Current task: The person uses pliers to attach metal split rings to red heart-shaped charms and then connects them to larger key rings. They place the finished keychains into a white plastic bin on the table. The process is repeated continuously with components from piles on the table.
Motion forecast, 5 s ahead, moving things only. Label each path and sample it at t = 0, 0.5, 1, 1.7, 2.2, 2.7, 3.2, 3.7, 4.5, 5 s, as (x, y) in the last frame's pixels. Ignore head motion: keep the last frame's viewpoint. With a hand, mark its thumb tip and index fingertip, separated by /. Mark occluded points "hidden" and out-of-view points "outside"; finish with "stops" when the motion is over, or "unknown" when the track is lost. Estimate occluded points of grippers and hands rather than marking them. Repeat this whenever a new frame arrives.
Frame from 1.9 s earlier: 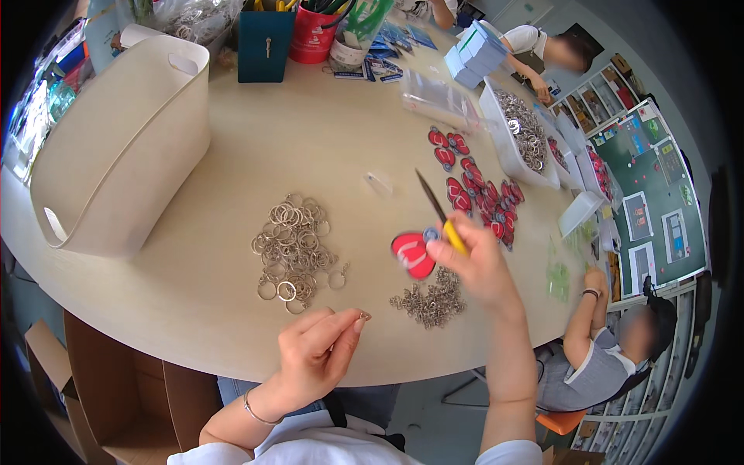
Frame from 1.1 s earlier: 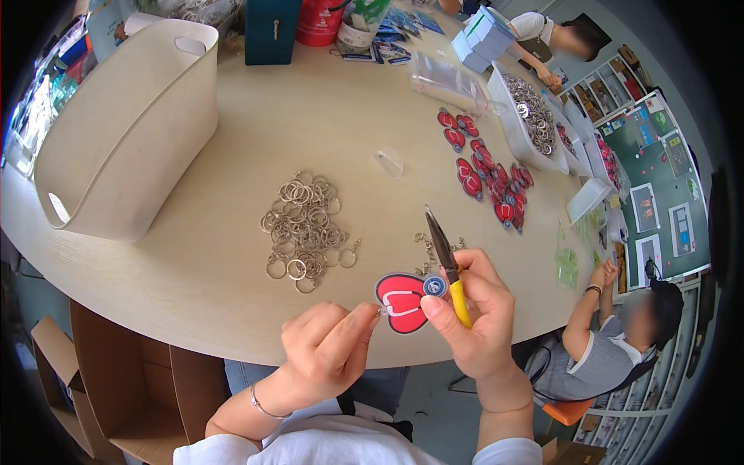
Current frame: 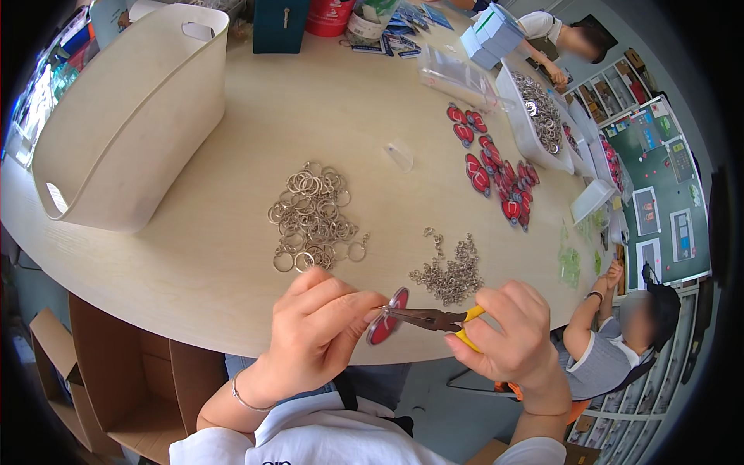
yellow-handled pliers: (456, 322) (459, 341) (443, 349) (441, 363) (443, 364) (447, 365) (437, 363) (356, 158) (410, 241) (435, 283)
red heart-shaped charm: (387, 316) (395, 311) (399, 328) (397, 336) (388, 331) (391, 333) (383, 333) (82, 114) hidden hidden
metal key ring with chain: hidden hidden hidden hidden hidden hidden (338, 196) (342, 198) (393, 261) (381, 321)
left hand: (366, 308)/(375, 297) (369, 326)/(383, 303) (374, 342)/(385, 317) (369, 350)/(381, 327) (357, 350)/(382, 332) (358, 349)/(387, 335) (351, 346)/(375, 329) (72, 108)/(78, 86) (376, 271)/(403, 280) (372, 300)/(387, 307)
right hand: (452, 338)/(478, 332) (455, 356)/(481, 348) (425, 363)/(453, 358) (421, 373)/(453, 372) (425, 374)/(458, 371) (424, 375)/(458, 372) (420, 370)/(451, 369) (354, 189)/(358, 178) (400, 264)/(408, 256) (427, 296)/(433, 289)

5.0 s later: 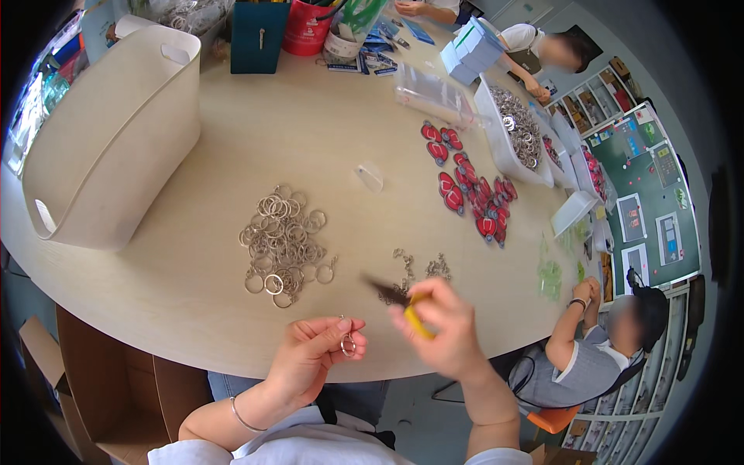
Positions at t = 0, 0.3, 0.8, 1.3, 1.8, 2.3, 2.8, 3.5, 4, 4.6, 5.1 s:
yellow-handled pliers: (407, 303) (409, 243) (394, 259) (386, 278) (378, 292) (394, 299) (404, 308) (398, 313) (388, 307) (470, 190) (480, 188)
metal key ring with chain: (348, 342) (349, 348) (349, 344) (361, 343) (360, 353) (354, 358) hidden hidden hidden hidden hidden
small metal split ring: hidden hidden hidden (371, 312) (361, 326) (361, 327) (367, 333) (370, 344) (369, 340) (356, 326) (354, 320)
left hand: (343, 320)/(359, 327) (347, 324)/(362, 330) (349, 323)/(365, 329) (363, 328)/(376, 322) (366, 339)/(375, 328) (364, 339)/(370, 330) (361, 337)/(363, 336) (362, 352)/(370, 335) (359, 343)/(365, 338) (343, 327)/(350, 325) (343, 326)/(349, 318)
right hand: (398, 316)/(405, 309) (410, 266)/(411, 259) (393, 285)/(398, 274) (375, 306)/(377, 306) (365, 321)/(366, 322) (364, 324)/(368, 321) (367, 332)/(371, 327) (375, 346)/(382, 336) (373, 340)/(378, 331) (449, 209)/(474, 203) (451, 204)/(476, 202)

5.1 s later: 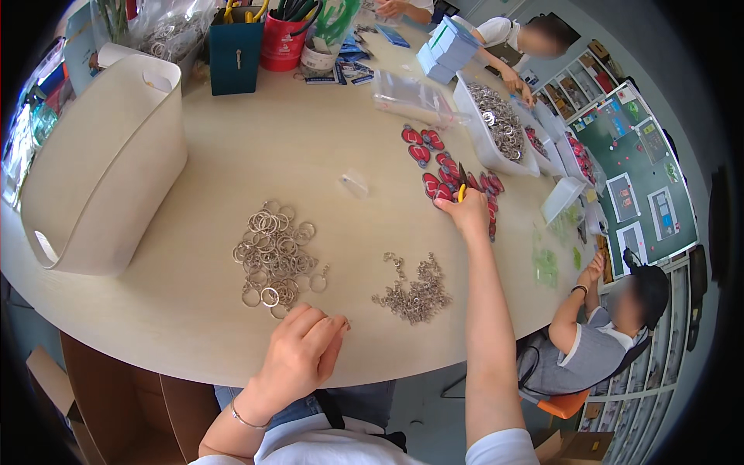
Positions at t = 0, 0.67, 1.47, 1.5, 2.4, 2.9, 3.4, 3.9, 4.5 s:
yellow-handled pliers: (463, 186) (415, 246) (385, 280) (383, 280) (412, 340) (419, 346) (424, 364) (405, 373) (398, 378)
red heart-shaped charm: (442, 194) (396, 298) (374, 337) (375, 337) (347, 357) (339, 327) (338, 338) (342, 340) (344, 346)
small metal split ring: (348, 325) (348, 324) (360, 336) (361, 336) (343, 343) (345, 328) (338, 347) (338, 360) (337, 368)
left hand: (338, 332)/(342, 324) (338, 332)/(342, 327) (350, 347)/(352, 339) (349, 347)/(352, 339) (325, 348)/(332, 337) (336, 349)/(339, 320) (336, 349)/(336, 331) (335, 359)/(336, 335) (340, 366)/(335, 340)
right hand: (436, 205)/(461, 200) (402, 282)/(408, 277) (378, 324)/(391, 310) (377, 322)/(392, 309) (419, 361)/(433, 345) (426, 364)/(442, 352) (419, 384)/(437, 373) (393, 393)/(411, 382) (382, 395)/(404, 387)

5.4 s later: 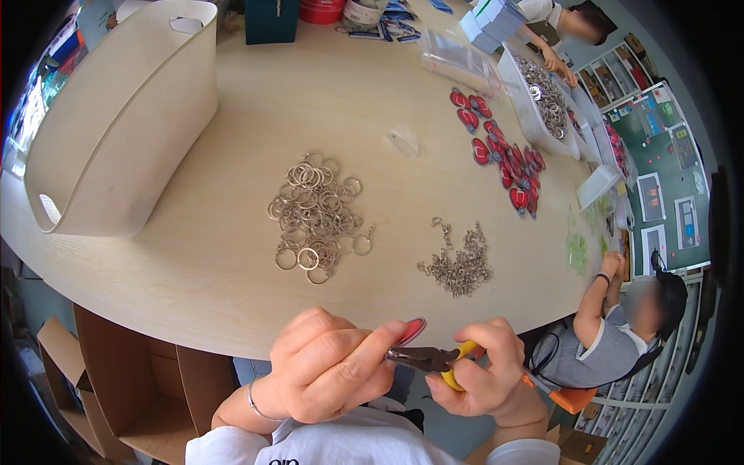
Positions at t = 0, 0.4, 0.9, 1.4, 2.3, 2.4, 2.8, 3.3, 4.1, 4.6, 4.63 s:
yellow-handled pliers: (448, 360) (464, 359) (470, 363) (467, 367) (459, 361) (449, 361) (446, 362) (451, 369) (360, 155) (404, 269) (400, 281)
red heart-shaped charm: (408, 334) (404, 352) (374, 379) (372, 381) (381, 328) (380, 328) (383, 327) (385, 328) hidden hidden hidden
metal key ring with chain: (351, 187) (351, 187) (351, 187) (351, 187) (351, 187) (351, 187) (351, 187) (351, 187) (351, 186) (405, 294) (405, 303)
small metal split ring: (392, 355) (395, 361) (396, 375) (396, 376) (378, 343) (377, 344) (381, 346) hidden hidden hidden hidden
left hand: (388, 352)/(393, 325) (382, 369)/(398, 344) (383, 384)/(401, 359) (386, 389)/(403, 362) (360, 339)/(370, 324) (358, 339)/(369, 324) (360, 343)/(373, 325) (353, 332)/(375, 325) (84, 130)/(90, 114) (377, 276)/(400, 292) (381, 281)/(401, 295)
right hand: (425, 373)/(455, 371) (457, 372)/(483, 367) (466, 380)/(496, 371) (466, 380)/(496, 374) (444, 381)/(469, 373) (437, 380)/(461, 373) (434, 379)/(459, 374) (441, 387)/(468, 377) (356, 191)/(367, 184) (394, 297)/(412, 286) (395, 305)/(413, 296)

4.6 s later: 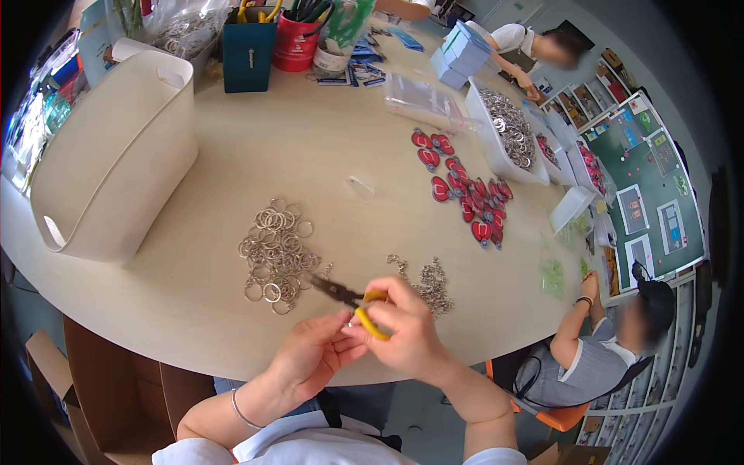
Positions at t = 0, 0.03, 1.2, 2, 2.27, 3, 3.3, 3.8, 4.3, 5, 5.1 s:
yellow-handled pliers: (358, 302) (355, 313) (385, 236) (371, 306) (380, 303) (459, 180) (452, 181) (419, 235) (382, 275) (420, 293) (416, 316)
red heart-shaped charm: (439, 188) (439, 188) (439, 188) (439, 188) (439, 188) (444, 190) (441, 195) (402, 290) (375, 335) (347, 339) (343, 343)
metal key ring with chain: (352, 323) (353, 331) (346, 343) (330, 358) (329, 365) hidden hidden hidden hidden hidden hidden
small metal split ring: hidden hidden hidden (366, 342) (368, 341) (359, 325) (357, 323) (353, 322) (360, 334) (338, 329) (336, 333)
left hand: (336, 309)/(358, 323) (340, 313)/(359, 326) (350, 325)/(361, 328) (360, 352)/(366, 343) (357, 350)/(363, 344) (350, 330)/(354, 327) (348, 330)/(351, 325) (345, 330)/(348, 325) (345, 345)/(352, 337) (319, 337)/(327, 328) (314, 339)/(325, 329)
right hand: (350, 327)/(365, 318) (351, 335)/(366, 326) (382, 262)/(387, 255) (369, 345)/(377, 338) (372, 340)/(379, 335) (441, 202)/(454, 184) (435, 202)/(449, 192) (410, 265)/(417, 266) (380, 321)/(401, 307) (411, 331)/(418, 329) (410, 354)/(427, 343)

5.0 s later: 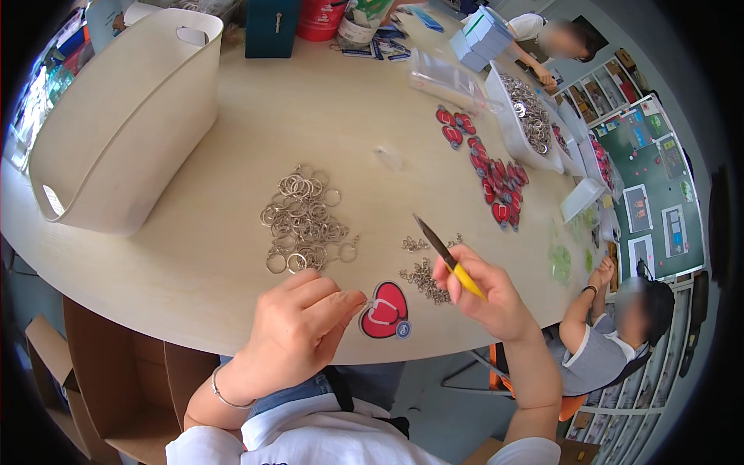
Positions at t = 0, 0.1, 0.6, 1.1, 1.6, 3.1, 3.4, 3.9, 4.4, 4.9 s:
yellow-handled pliers: (453, 265) (448, 289) (442, 319) (446, 337) (438, 345) (433, 374) (432, 367) (420, 369) (345, 166) (386, 190)
red heart-shaped charm: (385, 312) (381, 316) (375, 319) (378, 301) (381, 308) (390, 324) (383, 324) (364, 325) (78, 114) hidden
metal key ring with chain: (332, 198) (332, 198) (332, 198) (332, 198) (332, 198) (332, 198) (332, 198) (332, 198) (338, 198) (372, 217)
small metal split ring: (369, 302) (366, 307) (372, 312) (372, 317) (372, 331) hidden hidden hidden hidden hidden
left hand: (347, 312)/(358, 301) (341, 313)/(356, 302) (342, 318)/(360, 305) (358, 323)/(369, 298) (361, 329)/(373, 308) (362, 351)/(382, 329) (359, 351)/(379, 333) (346, 348)/(363, 327) (67, 106)/(72, 94) (140, 152)/(148, 143)
right hand: (445, 304)/(449, 302) (443, 328)/(457, 317) (445, 336)/(470, 329) (446, 355)/(472, 345) (423, 371)/(446, 360) (417, 390)/(448, 384) (412, 382)/(445, 378) (405, 384)/(434, 375) (345, 205)/(352, 187) (373, 226)/(387, 222)

